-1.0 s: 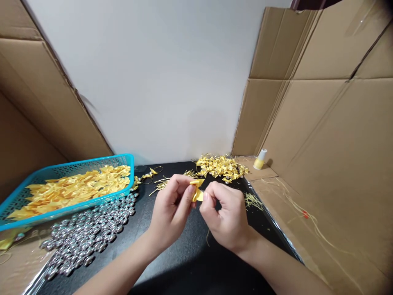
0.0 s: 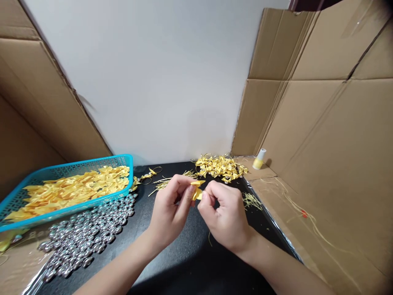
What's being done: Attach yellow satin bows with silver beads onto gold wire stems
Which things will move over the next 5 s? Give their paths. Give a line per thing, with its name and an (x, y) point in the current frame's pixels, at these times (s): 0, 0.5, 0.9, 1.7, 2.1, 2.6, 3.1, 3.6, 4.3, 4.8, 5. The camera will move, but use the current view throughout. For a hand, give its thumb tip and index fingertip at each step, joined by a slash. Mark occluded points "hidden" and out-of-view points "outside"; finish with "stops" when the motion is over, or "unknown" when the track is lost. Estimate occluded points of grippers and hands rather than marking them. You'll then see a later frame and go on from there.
yellow satin bow: (196, 189) (197, 197) (197, 192) (199, 195) (202, 197) (204, 201) (214, 206) (205, 209) (175, 219) (188, 219) (188, 219)
thin gold wire strand: (209, 238) (201, 227) (194, 220) (202, 221) (204, 221) (205, 226) (240, 176) (223, 192) (186, 206) (193, 211) (191, 210)
left hand: (194, 187)/(197, 188) (188, 200)/(196, 196) (189, 192)/(198, 192) (189, 200)/(202, 186) (192, 200)/(202, 184) (194, 206)/(205, 188) (205, 209)/(211, 208) (199, 212)/(204, 212) (172, 254)/(182, 226) (135, 212)/(133, 217) (139, 206)/(141, 208)
right hand: (206, 195)/(215, 211) (198, 200)/(196, 211) (201, 184)/(197, 186) (198, 188)/(199, 186) (198, 186)/(198, 188) (205, 186)/(207, 189) (284, 138)/(283, 141) (242, 147)/(242, 152) (199, 181)/(199, 180) (187, 197)/(188, 200) (184, 201)/(182, 203)

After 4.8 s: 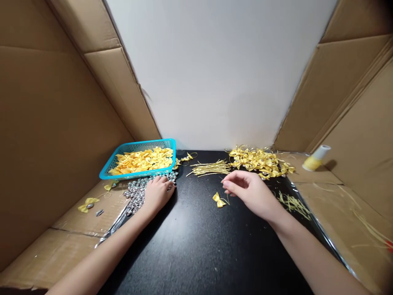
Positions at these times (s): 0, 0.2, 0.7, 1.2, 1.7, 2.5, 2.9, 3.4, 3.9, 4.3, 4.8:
yellow satin bow: (219, 200) (219, 200) (219, 200) (219, 200) (219, 200) (225, 217) (250, 212) (226, 210) (226, 208) (220, 208) (220, 208)
thin gold wire strand: (227, 197) (224, 195) (217, 187) (218, 188) (224, 189) (237, 190) (253, 191) (237, 191) (238, 191) (238, 189) (238, 185)
silver bead: hidden (176, 185) (209, 186) (210, 186) (218, 183) (246, 155) (247, 160) (238, 163) (220, 208) hidden hidden
left hand: (176, 186)/(175, 189) (180, 181)/(181, 184) (210, 187)/(210, 180) (210, 190)/(210, 185) (219, 184)/(217, 185) (248, 158)/(236, 161) (251, 163)/(240, 167) (241, 167)/(237, 166) (220, 209)/(218, 203) (226, 224)/(221, 219) (223, 219)/(221, 222)
right hand: (222, 182)/(222, 185) (219, 186)/(217, 187) (221, 190)/(215, 194) (223, 192)/(217, 197) (218, 188)/(216, 189) (241, 168)/(238, 162) (242, 168)/(239, 167) (233, 172)/(232, 172) (231, 171)/(233, 170) (234, 171)/(235, 170) (245, 157)/(244, 158)

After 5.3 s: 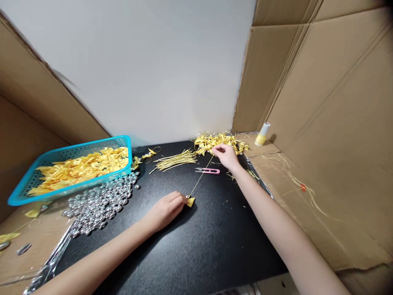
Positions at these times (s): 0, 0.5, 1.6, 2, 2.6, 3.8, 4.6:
yellow satin bow: (189, 197) (187, 197) (184, 160) (182, 163) (183, 166) stops
thin gold wire strand: (202, 175) (202, 175) (192, 169) (193, 175) (188, 177) (187, 177) (183, 175)
silver bead: hidden hidden (184, 175) (196, 180) (191, 186) (190, 188) hidden
right hand: (210, 150)/(212, 151) (209, 153)/(210, 154) (206, 149)/(200, 156) (196, 162)/(189, 165) (192, 177)/(193, 170) (190, 177)/(195, 172) (188, 181)/(191, 189)

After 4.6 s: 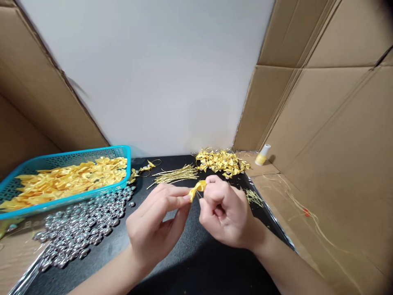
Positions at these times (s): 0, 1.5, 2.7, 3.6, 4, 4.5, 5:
yellow satin bow: (197, 189) (195, 190) (197, 188) (211, 202) (212, 197) (208, 191) (214, 189)
thin gold wire strand: (200, 197) (196, 205) (202, 198) (209, 185) (211, 182) (213, 175) (215, 179)
silver bead: hidden (195, 227) (204, 210) (211, 209) (208, 217) (207, 210) (210, 207)
left hand: (186, 203)/(193, 207) (192, 195)/(184, 199) (194, 191)/(198, 189) (210, 203)/(212, 198) (214, 211)/(214, 191) (214, 205)/(209, 187) (217, 209)/(212, 205)
right hand: (204, 205)/(213, 216) (197, 214)/(207, 198) (195, 178)/(200, 181) (208, 166)/(207, 164) (211, 161)/(212, 160) (216, 155)/(218, 155) (220, 153)/(221, 152)

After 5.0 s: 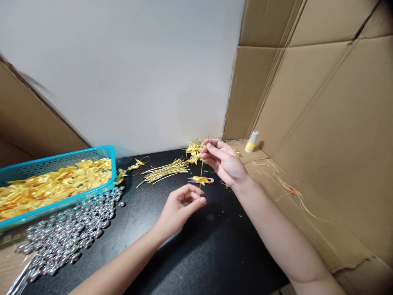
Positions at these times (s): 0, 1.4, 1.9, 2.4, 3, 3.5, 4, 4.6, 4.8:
yellow satin bow: (201, 179) (197, 188) (192, 187) (194, 191) (207, 198) (205, 198) (207, 202) (205, 194) (206, 197)
thin gold wire strand: (201, 170) (193, 177) (193, 176) (197, 174) (207, 177) (203, 177) (206, 175) (204, 176) (207, 175)
silver bead: (200, 197) hidden hidden hidden hidden hidden (204, 211) (203, 197) (207, 199)
left hand: (206, 199)/(202, 196) (199, 187)/(200, 188) (198, 186)/(198, 191) (200, 189)/(199, 195) (199, 200)/(204, 199) (210, 207)/(216, 193) (207, 198)/(215, 198) (202, 195)/(208, 195) (203, 198)/(210, 198)
right hand: (204, 143)/(205, 142) (187, 163)/(186, 162) (197, 156)/(195, 156) (205, 151)/(203, 149) (211, 146)/(209, 145) (208, 147)/(206, 146) (209, 141)/(209, 141) (207, 144)/(205, 145) (213, 140)/(212, 140)

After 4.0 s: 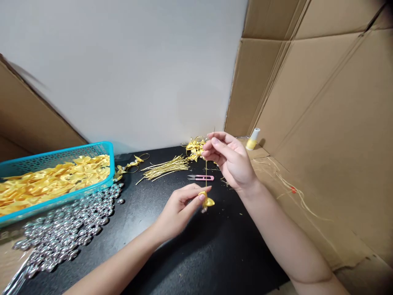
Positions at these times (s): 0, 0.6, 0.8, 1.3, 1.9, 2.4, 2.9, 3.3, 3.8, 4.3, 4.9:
yellow satin bow: (206, 200) (204, 192) (206, 195) (208, 201) (207, 200) (208, 203) (209, 205) (212, 209) (209, 202) (202, 193) (209, 200)
thin gold wire strand: (206, 173) (204, 174) (207, 173) (208, 174) (213, 175) (213, 174) (214, 176) (212, 177) (212, 174) (210, 170) (213, 171)
silver bead: (204, 210) (203, 196) (207, 198) (208, 203) (207, 204) (206, 207) (207, 209) (205, 205) (203, 199) (201, 194) (209, 203)
left hand: (207, 196)/(215, 197) (201, 193)/(208, 193) (203, 196)/(210, 196) (208, 198)/(209, 199) (213, 210)/(212, 202) (212, 210)/(215, 205) (214, 213)/(216, 208) (215, 211)/(219, 212) (212, 207)/(215, 196) (206, 194)/(206, 180) (214, 208)/(215, 193)
right hand: (210, 138)/(210, 138) (207, 141)/(206, 141) (214, 137)/(212, 137) (216, 134)/(215, 134) (224, 129)/(225, 128) (222, 130)/(223, 130) (222, 131)/(222, 130) (215, 136)/(216, 135) (217, 137)/(218, 136) stops

